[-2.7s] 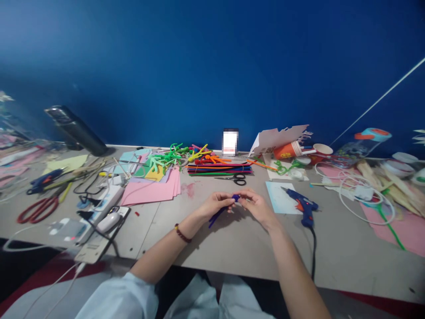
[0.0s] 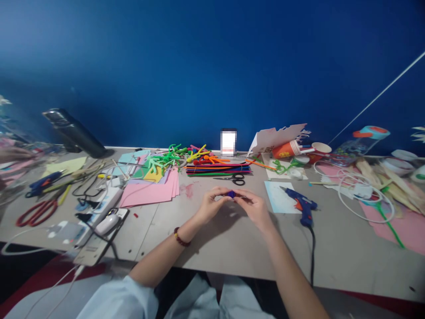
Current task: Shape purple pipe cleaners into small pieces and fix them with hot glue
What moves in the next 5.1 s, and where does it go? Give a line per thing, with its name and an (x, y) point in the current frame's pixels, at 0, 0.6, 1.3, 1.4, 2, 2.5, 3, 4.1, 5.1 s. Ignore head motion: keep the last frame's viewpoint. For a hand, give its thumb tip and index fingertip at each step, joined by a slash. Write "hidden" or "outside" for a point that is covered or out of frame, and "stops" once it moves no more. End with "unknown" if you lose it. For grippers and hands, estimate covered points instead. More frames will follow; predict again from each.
purple pipe cleaner piece: (230, 194) (231, 195) (231, 196) (232, 196) (234, 199) (234, 199) (233, 197) (236, 203) (237, 203)
blue hot glue gun with orange trigger: (301, 202) (301, 202) (301, 202) (301, 202) (301, 202) (301, 202) (301, 202) (301, 204) (321, 212)
left hand: (232, 197)/(233, 193) (231, 200)/(233, 194) (229, 202)/(232, 199) (229, 202)/(233, 199) (228, 208)/(236, 203) (231, 205)/(234, 201) (227, 205)/(233, 201) (230, 210)/(237, 208) (231, 210)/(236, 207)
right hand: (236, 198)/(233, 192) (235, 198)/(233, 192) (234, 199)/(235, 195) (234, 200)/(235, 195) (239, 198)/(235, 197) (239, 197)/(235, 196) (238, 196)/(235, 191) (302, 217)/(305, 222) (312, 227)/(300, 222)

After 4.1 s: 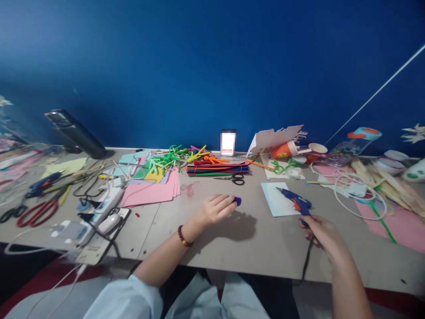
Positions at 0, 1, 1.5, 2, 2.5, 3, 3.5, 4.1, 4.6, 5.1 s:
blue hot glue gun with orange trigger: (299, 203) (318, 210) (291, 219) (270, 229) stops
right hand: (300, 216)/(303, 220) (309, 224)/(298, 220) (277, 230)/(275, 226) (263, 234)/(262, 234) (261, 235)/(261, 233) (261, 236)/(262, 237) (261, 236)/(261, 237) (262, 235)/(262, 235) (262, 235)/(262, 231) (264, 234)/(265, 236)

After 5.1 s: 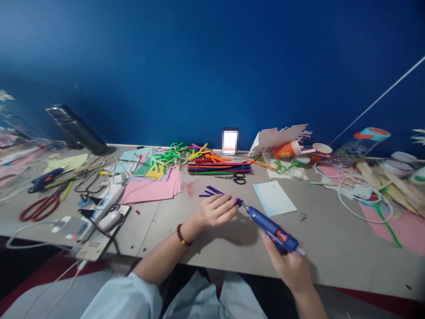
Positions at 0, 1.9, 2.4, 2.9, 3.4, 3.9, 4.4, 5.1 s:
purple pipe cleaner piece: (238, 201) (235, 199) (234, 197) stops
blue hot glue gun with orange trigger: (272, 230) (290, 202) stops
left hand: (235, 210)/(238, 208) (233, 209)/(237, 206) (232, 207)/(236, 203) (230, 204)/(235, 201) (227, 199)/(232, 195) (227, 199)/(232, 195) (229, 197)/(231, 193) (231, 195)/(230, 191)
right hand: (265, 235)/(266, 236) (292, 195)/(295, 214) (246, 158)/(237, 147) (241, 144)/(241, 133) (237, 190)/(238, 187) (234, 198)/(234, 191) stops

